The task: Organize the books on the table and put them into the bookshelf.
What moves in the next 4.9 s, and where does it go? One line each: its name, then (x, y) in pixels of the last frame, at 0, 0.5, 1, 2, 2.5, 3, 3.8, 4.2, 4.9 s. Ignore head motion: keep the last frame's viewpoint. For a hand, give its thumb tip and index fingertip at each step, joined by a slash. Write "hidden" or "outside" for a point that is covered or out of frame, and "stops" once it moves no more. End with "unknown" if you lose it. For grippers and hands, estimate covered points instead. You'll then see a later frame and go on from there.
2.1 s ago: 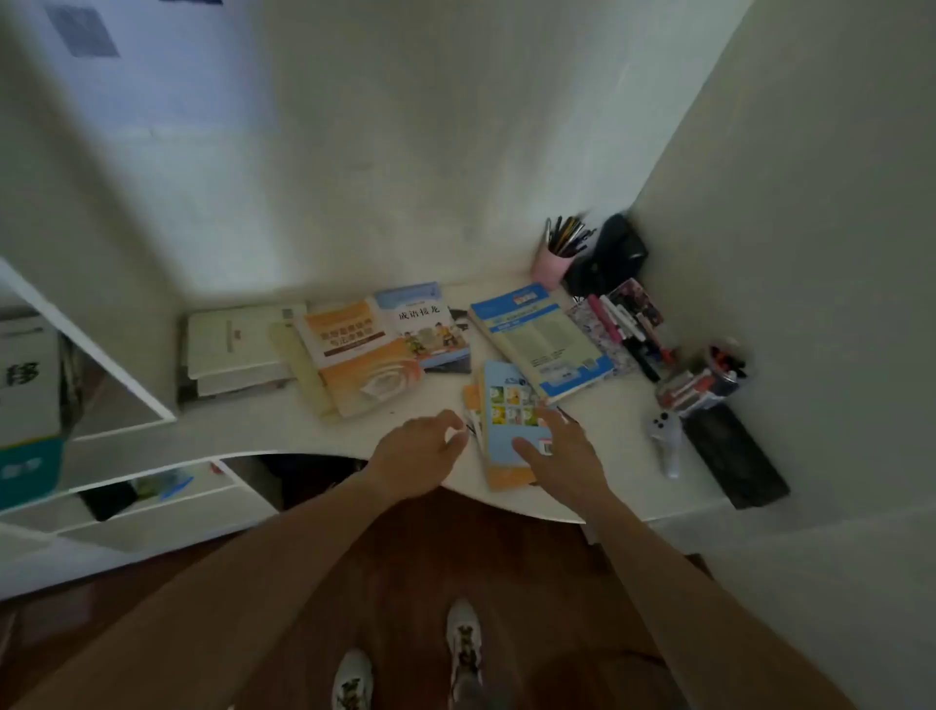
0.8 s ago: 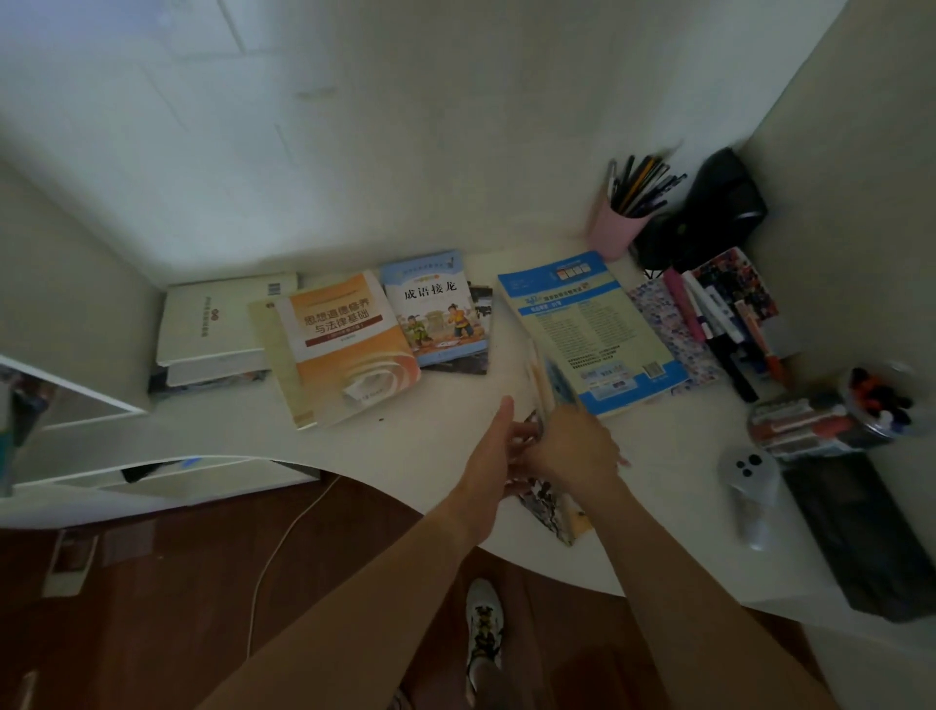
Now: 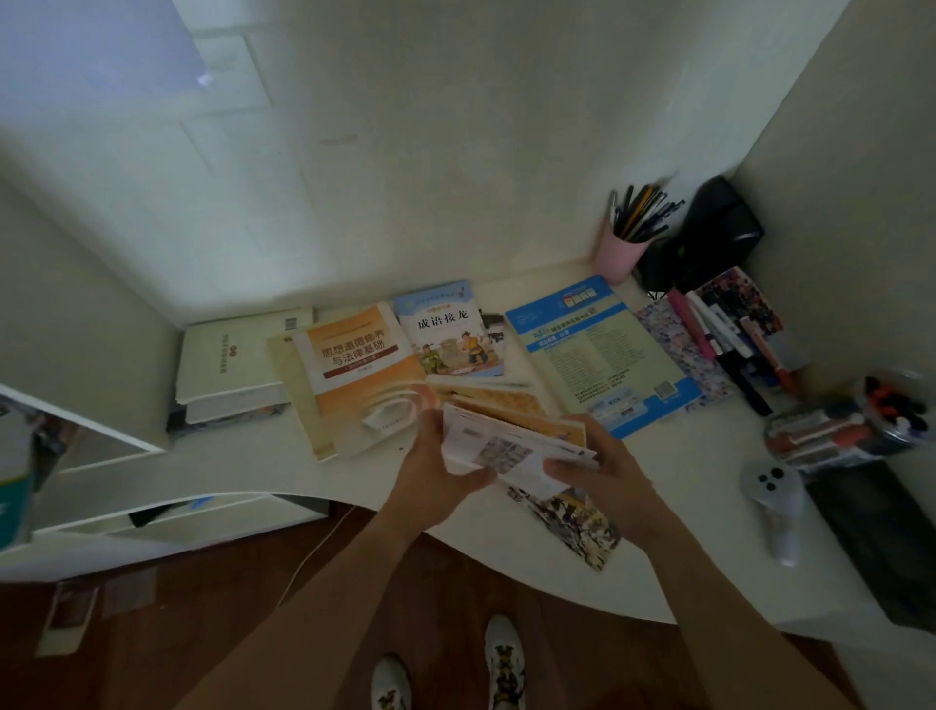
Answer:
orange and light blue idiom books: (505, 408) (567, 427) (562, 423) (488, 468) stops
white picture book with red sedan chair: (509, 454) (552, 463) (543, 465) (565, 474) (622, 521) (666, 531) (641, 517) (648, 490) (651, 529)
dark illustrated picture booklet: (576, 524) (576, 524) (576, 524) (576, 524) (565, 450) (581, 475) (604, 587) hidden hidden
left hand: (490, 473)/(455, 418) (524, 476)/(508, 428) (509, 465)/(497, 433) (529, 443)/(567, 473) (562, 489)/(561, 480) (564, 482)/(543, 464) (619, 511)/(612, 477) (590, 501)/(605, 469) (586, 472)/(568, 448)
right hand: (548, 462)/(551, 435) (575, 492)/(574, 467) (559, 486)/(572, 442) (583, 482)/(576, 471) (661, 551)/(672, 538) (702, 566)/(722, 558) (669, 493)/(709, 490) (661, 522)/(675, 493) (679, 529)/(706, 527)

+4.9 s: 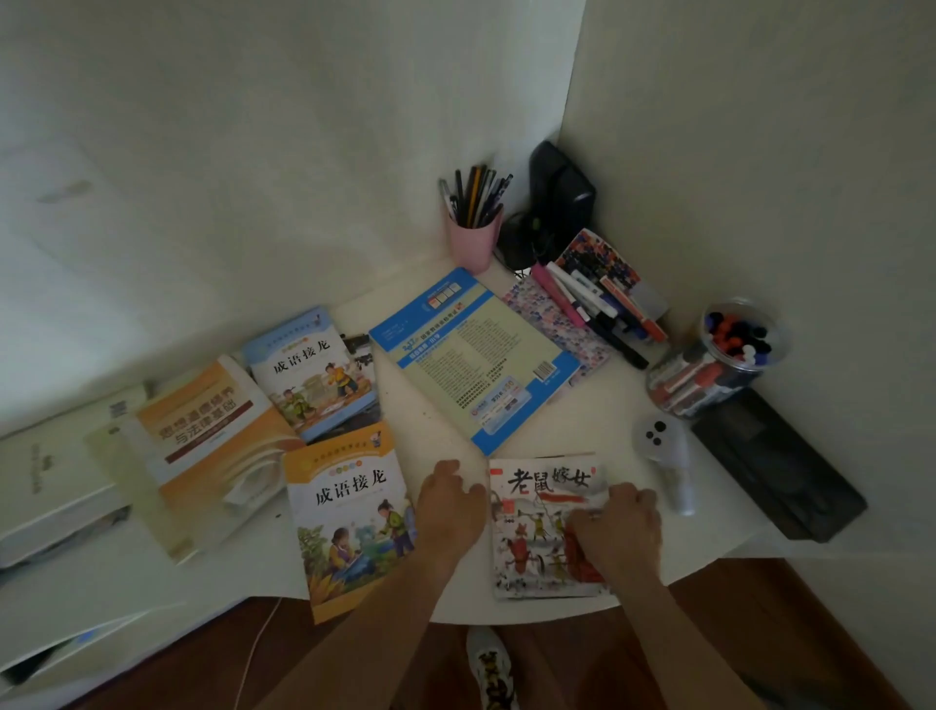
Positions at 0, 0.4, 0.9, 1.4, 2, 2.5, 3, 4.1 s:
large blue and pale green exam textbook: (474, 357) (475, 357) (433, 319) (335, 378) hidden hidden hidden hidden
left hand: (475, 484)/(457, 461) (472, 437)/(454, 412) (379, 321)/(418, 352) (288, 413)/(276, 362) unknown
right hand: (580, 513)/(606, 502) (521, 388)/(531, 401) (471, 347)/(477, 344) (396, 374)/(437, 335) unknown

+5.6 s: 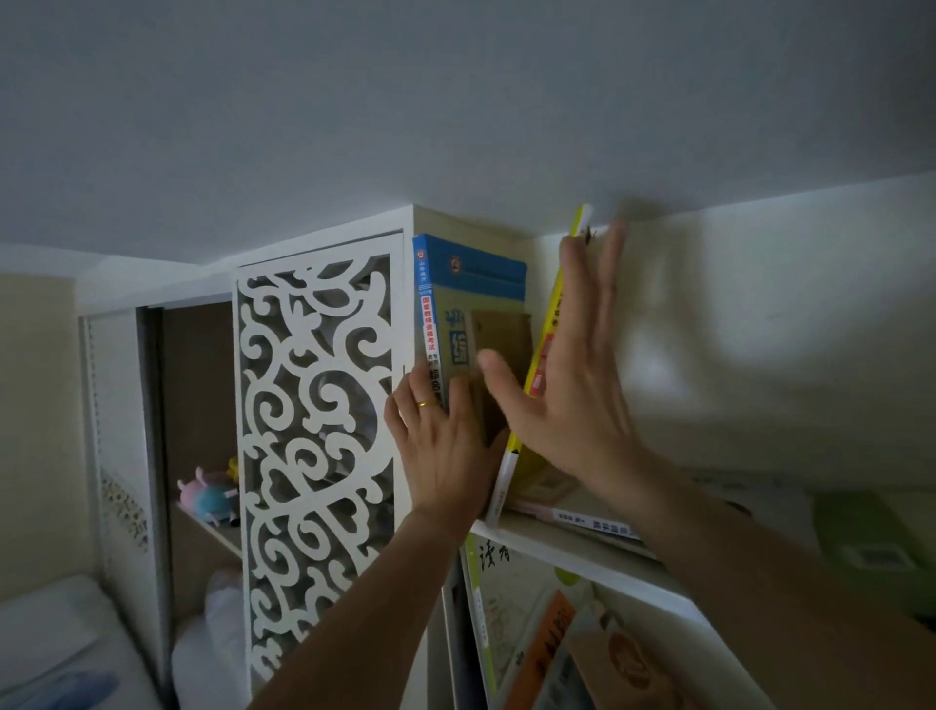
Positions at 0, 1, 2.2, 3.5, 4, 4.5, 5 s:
large blue and pale green exam textbook: (461, 300) (423, 353) stops
yellow English workbook: (544, 359) (529, 351) (454, 312) stops
brown portrait-cover book: (500, 359) (457, 365) (595, 417) (810, 352) (835, 369) (854, 325) (650, 424)
pair of white paperbacks: (629, 512) (629, 512) (629, 512) (693, 547) (721, 550) (559, 382) (527, 377)
left hand: (500, 388)/(455, 380) (431, 397)/(421, 386) (635, 528)/(599, 401) (652, 589)/(630, 506) (685, 552)/(637, 516) (512, 338)/(509, 359) (512, 384)/(484, 340)
right hand: (508, 353)/(571, 255) (491, 383)/(537, 312) (583, 373)/(590, 364) (813, 363)/(842, 310) (871, 355)/(896, 320) (855, 319)/(880, 305) (654, 414)/(663, 374)

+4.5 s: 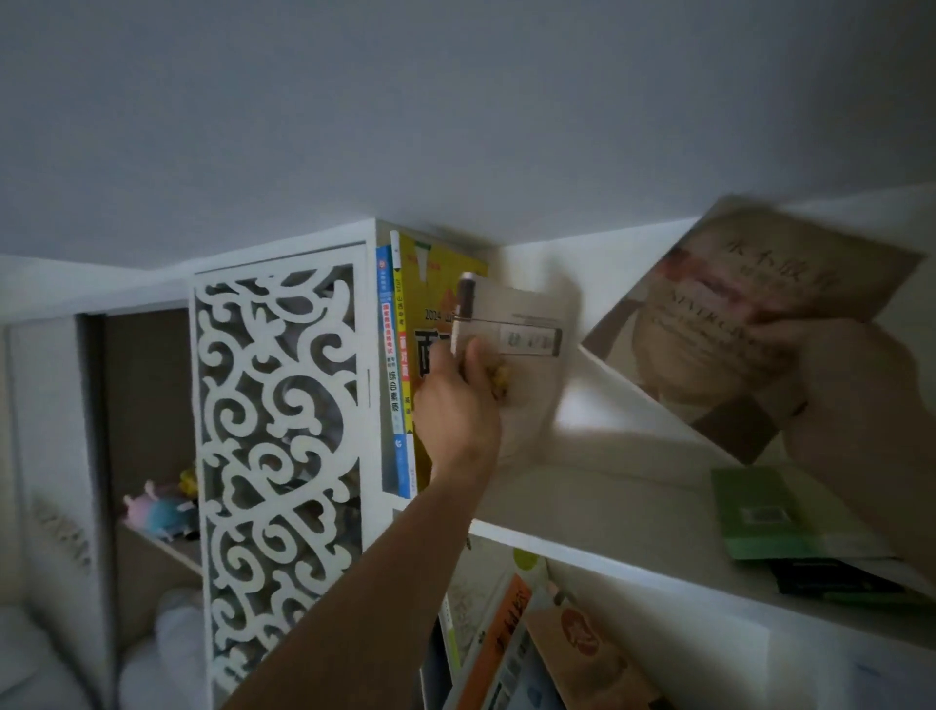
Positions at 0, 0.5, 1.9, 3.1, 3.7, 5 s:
large blue and pale green exam textbook: (392, 366) (392, 366) (392, 366) (392, 366) (392, 366) (452, 346)
yellow English workbook: (424, 315) (424, 315) (424, 315) (424, 315) (399, 334) (250, 387)
brown portrait-cover book: (746, 329) (589, 414) (530, 402) (488, 395) (471, 375) hidden
pair of white paperbacks: (509, 381) (486, 382) (445, 361) (438, 363) (431, 378) (489, 344)
left hand: (470, 343)/(467, 362) (470, 384)/(444, 345) (453, 445)/(441, 371) (460, 432)/(463, 408) (413, 413)/(400, 391) (216, 433)/(216, 388)
right hand: (745, 325)/(764, 313) (595, 408)/(602, 373) (535, 408)/(548, 381) (464, 480)/(491, 412) (420, 436)/(466, 371) (474, 416)/(509, 393)

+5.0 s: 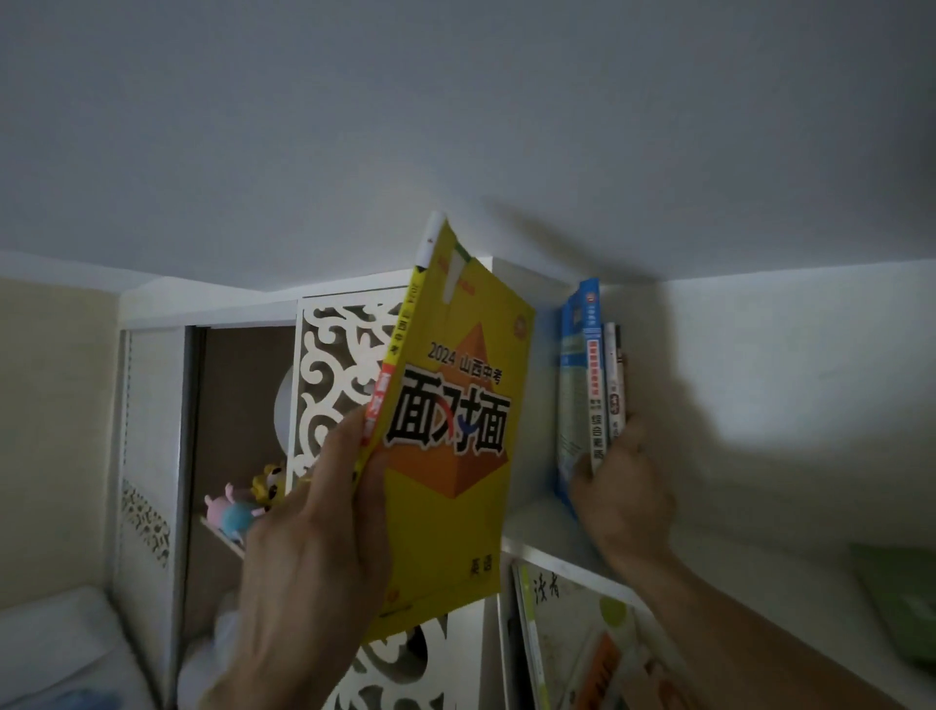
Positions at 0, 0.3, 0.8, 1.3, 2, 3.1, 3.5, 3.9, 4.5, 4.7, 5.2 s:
large blue and pale green exam textbook: (582, 388) (649, 407) (619, 386) (524, 370) (521, 396) stops
yellow English workbook: (446, 425) (505, 405) (570, 387) (504, 371) (502, 397) stops
brown portrait-cover book: hidden hidden hidden (572, 393) (580, 434) stops
pair of white paperbacks: (614, 388) (707, 385) (645, 386) (544, 388) (549, 427) stops
bunch of green, orange and white paperbacks: (899, 600) (899, 600) (899, 600) (899, 600) (899, 600) outside outside outside (924, 402) (744, 374) (631, 416)
left hand: (372, 459)/(369, 415) (446, 409)/(438, 374) (566, 425)/(547, 404) (539, 450)/(534, 411) (551, 511)/(523, 460) outside outside outside (821, 467)/(754, 432) (709, 439)/(660, 412) (604, 428)/(590, 413)
right hand: (577, 457)/(615, 436) (654, 465)/(692, 454) (600, 467)/(644, 438) (509, 452)/(576, 407) (526, 555)/(566, 429) outside outside outside (821, 553)/(856, 440) (690, 526)/(711, 419) (609, 549)/(608, 495)

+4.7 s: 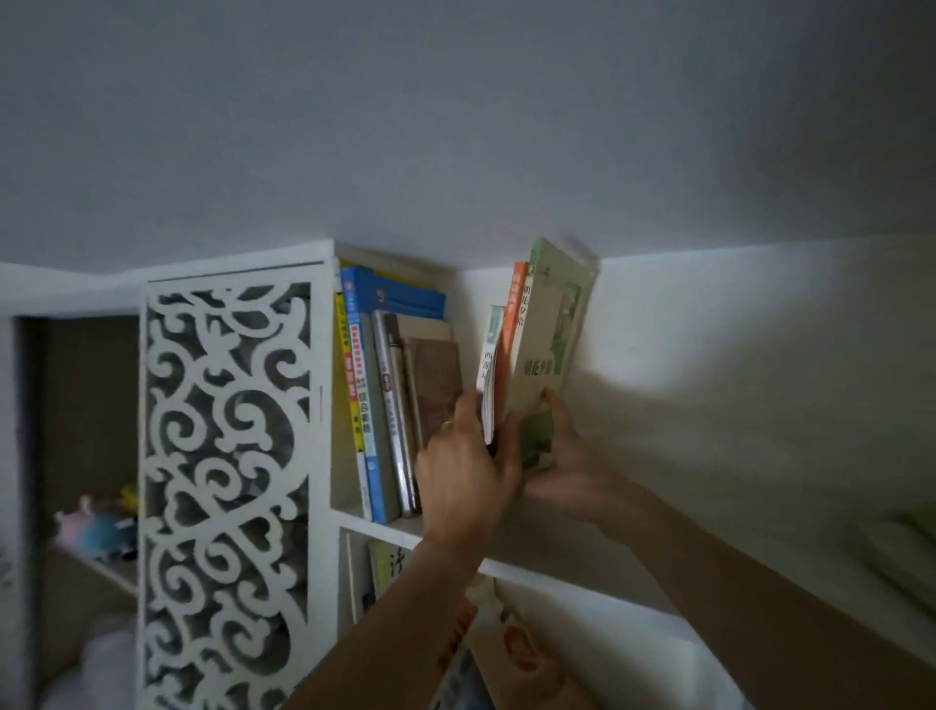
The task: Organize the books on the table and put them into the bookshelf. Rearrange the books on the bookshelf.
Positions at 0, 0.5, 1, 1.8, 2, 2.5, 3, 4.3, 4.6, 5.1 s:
bunch of green, orange and white paperbacks: (535, 351) (441, 394) (435, 412) (421, 365) (421, 365) (421, 365) (421, 365) hidden hidden hidden
golden axe picture booklets: hidden hidden (329, 414) (475, 445) (499, 441) (590, 438) (649, 473) hidden hidden hidden
left hand: (518, 410)/(486, 389) (431, 407)/(427, 394) (271, 436)/(285, 480) (408, 461)/(410, 431) (427, 468)/(422, 438) (503, 444)/(493, 418) (614, 500)/(603, 468) unknown
right hand: (511, 489)/(538, 393) (443, 517)/(453, 468) (428, 508)/(461, 461) (534, 452)/(541, 440) (561, 457)/(566, 451) (613, 505)/(638, 465) (684, 512)/(674, 473) unknown

